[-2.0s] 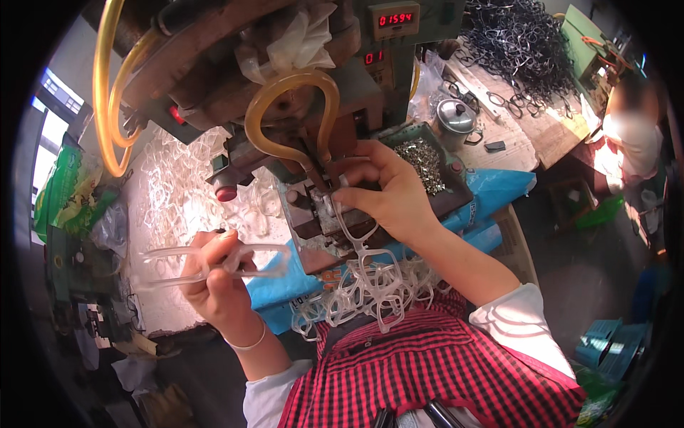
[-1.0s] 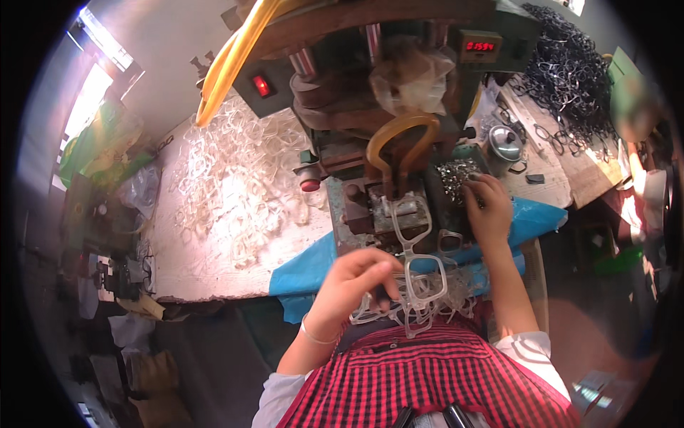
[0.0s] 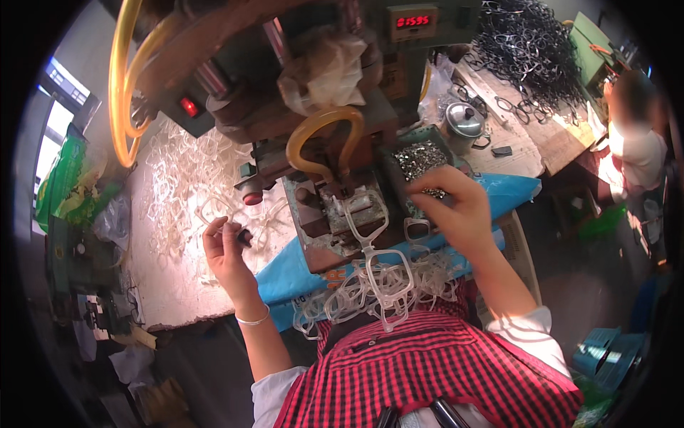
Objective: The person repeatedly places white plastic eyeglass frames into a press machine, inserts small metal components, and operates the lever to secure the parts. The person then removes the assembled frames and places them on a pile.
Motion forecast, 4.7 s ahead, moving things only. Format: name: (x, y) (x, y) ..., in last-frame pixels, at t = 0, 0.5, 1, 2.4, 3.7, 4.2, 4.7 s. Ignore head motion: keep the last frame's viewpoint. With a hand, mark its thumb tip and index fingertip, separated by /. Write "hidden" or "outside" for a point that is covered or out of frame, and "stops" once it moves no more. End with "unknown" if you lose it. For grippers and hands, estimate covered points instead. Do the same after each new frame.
clear plastic eyeglass frame: (222, 223) (226, 238) (351, 256) (372, 250) hidden hidden hidden
clear plastic eyeglass frame: hidden hidden hidden (242, 235) (367, 248) stops
clear plastic eyeglass frame: hidden hidden hidden hidden hidden (335, 263) (345, 249)
left hand: (224, 227)/(226, 219) (220, 245)/(216, 237) (342, 253)/(341, 260) (254, 237)/(250, 239) (359, 257)/(367, 264) (334, 284)/(318, 266) (346, 261)/(340, 260)
right hand: (418, 198)/(414, 186) (354, 195)/(359, 146) (421, 178)/(422, 164) (439, 190)/(439, 181) (425, 182)/(428, 174) (461, 167)/(457, 162) (443, 180)/(444, 172)

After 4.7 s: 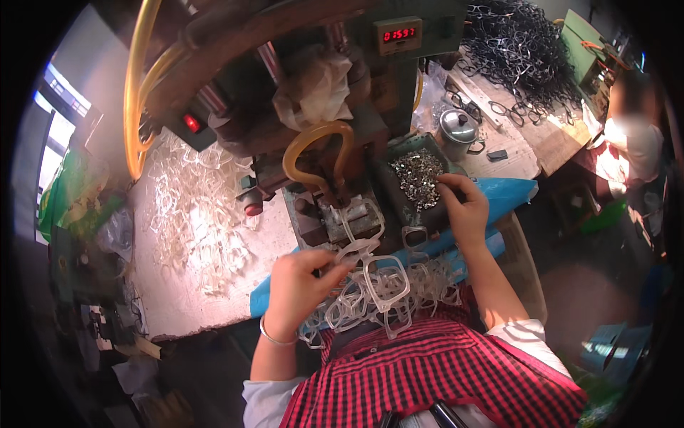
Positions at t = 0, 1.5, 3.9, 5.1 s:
clear plastic eyeglass frame: (344, 257) (369, 251) hidden hidden
left hand: (346, 268)/(340, 267) (357, 235)/(388, 248) (358, 235)/(382, 254) (249, 237)/(247, 239)
right hand: (439, 186)/(439, 178) (417, 189)/(419, 181) (419, 181)/(421, 172) (443, 194)/(440, 186)

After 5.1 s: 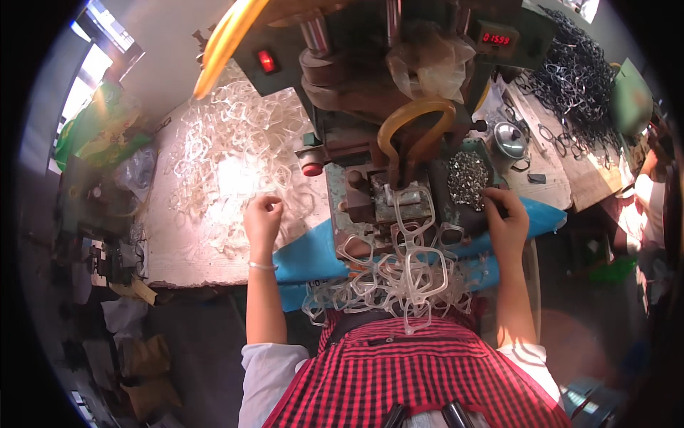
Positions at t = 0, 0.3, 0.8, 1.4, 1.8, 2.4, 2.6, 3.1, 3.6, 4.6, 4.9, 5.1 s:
clear plastic eyeglass frame: hidden hidden (277, 203) (418, 246) (412, 241) (408, 239) (408, 239) (408, 239) (408, 239) hidden hidden hidden
bunch of clear eyeglass frames: (390, 289) (390, 289) (390, 289) (390, 289) (390, 289) (447, 285) (481, 292) hidden hidden hidden hidden hidden
clear plastic eyeglass frame: hidden hidden hidden hidden hidden hidden hidden hidden (251, 204) (412, 242) stops
left hand: (276, 200)/(274, 202) (286, 208)/(287, 199) (297, 205)/(289, 204) (395, 264)/(396, 271) (391, 254)/(393, 260) (457, 325)/(450, 287) (480, 338)/(491, 314) (281, 191)/(297, 174) (234, 204)/(258, 186) (287, 249)/(292, 244) (230, 165)/(224, 167) (259, 164)/(253, 171)
right hand: (484, 202)/(483, 193) (408, 185)/(412, 154) (396, 186)/(405, 146) (464, 180)/(469, 176) (468, 175)/(470, 170) (476, 165)/(478, 156) (478, 174)/(480, 166) (418, 179)/(420, 155) (396, 187)/(406, 143) (479, 188)/(481, 180) (469, 158)/(466, 149) (462, 170)/(461, 164)

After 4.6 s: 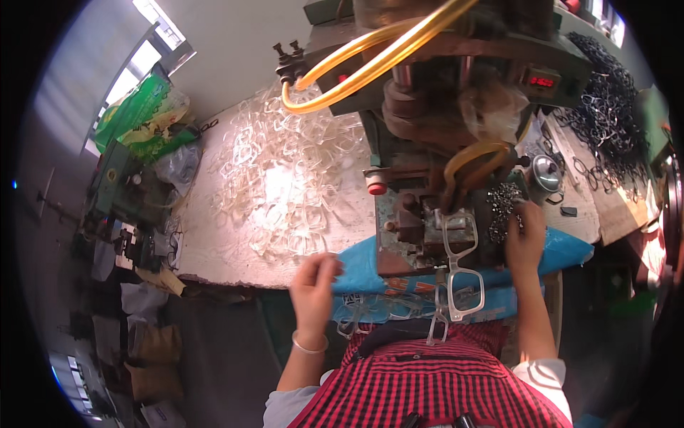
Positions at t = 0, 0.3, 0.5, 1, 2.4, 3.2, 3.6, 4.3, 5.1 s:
clear plastic eyeglass frame: hidden hidden hidden (312, 195) (352, 217) (361, 195) (360, 157) (350, 174) (413, 246)
left hand: (331, 261)/(336, 256) (278, 175)/(272, 176) (305, 177)/(298, 183) (319, 189)/(321, 187) (345, 222)/(343, 214) (358, 202)/(351, 186) (351, 165)/(345, 150) (344, 180)/(335, 171) (417, 254)/(425, 252)
right hand: (514, 216)/(515, 209) (506, 187)/(504, 178) (499, 199)/(499, 192) (463, 209)/(466, 193) (449, 208)/(450, 195) (505, 201)/(507, 199) (497, 211)/(497, 204) (441, 212)/(454, 183) (506, 331)/(508, 327)

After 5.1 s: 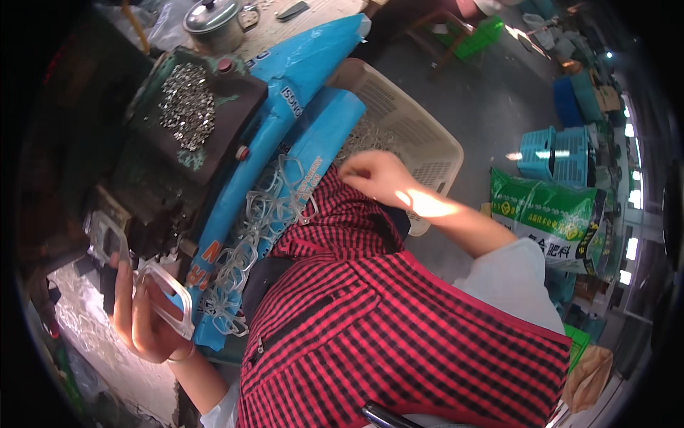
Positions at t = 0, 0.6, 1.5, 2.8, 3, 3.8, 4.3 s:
clear plastic eyeglass frame: (139, 270) (175, 240) (175, 240) hidden hidden hidden hidden
clear plastic eyeglass frame: hidden hidden (108, 330) (90, 320) (178, 238) (190, 218) (190, 218)
left hand: (143, 277)/(133, 280) (109, 352)/(103, 352) (101, 344)/(105, 336) (82, 348)/(84, 366) (164, 271)/(156, 288) (118, 379)/(114, 377) (125, 302)/(115, 292)
right hand: (348, 180)/(345, 174) (296, 150)/(292, 130) (175, 88)/(171, 83) (125, 229)/(93, 198) (195, 108)/(189, 97) (186, 73)/(179, 69) (233, 91)/(228, 84)

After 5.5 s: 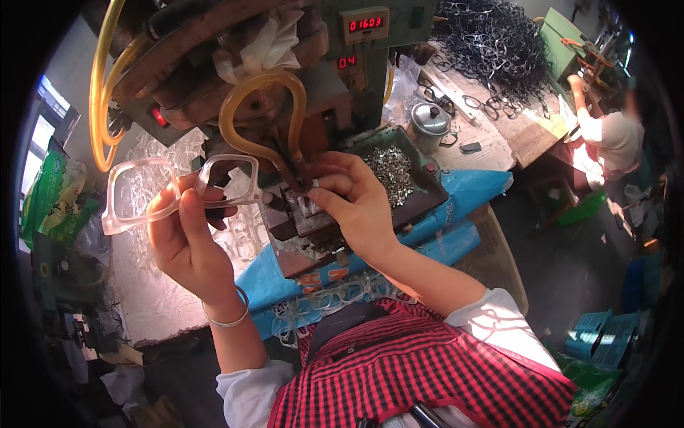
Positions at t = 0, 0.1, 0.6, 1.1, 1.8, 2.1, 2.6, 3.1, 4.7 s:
clear plastic eyeglass frame: (184, 190) (185, 191) (332, 255) (335, 243) (337, 246) (337, 246) (337, 246) hidden hidden
clear plastic eyeglass frame: hidden hidden hidden hidden hidden (188, 223) (222, 235) (199, 209) (251, 233)
left hand: (183, 198)/(189, 176) (183, 196)/(189, 176) (315, 251)/(343, 257) (321, 236)/(348, 245) (226, 234)/(239, 225) (196, 227)/(196, 220) (214, 239)/(215, 238) (182, 223)/(172, 206) (246, 239)/(240, 237)
right hand: (313, 194)/(320, 156) (311, 193)/(319, 157) (393, 178)/(395, 170) (358, 151)/(358, 145) (376, 161)/(375, 153) (427, 196)/(427, 187) (322, 194)/(324, 160) (303, 199)/(308, 160) (331, 198)/(327, 165)

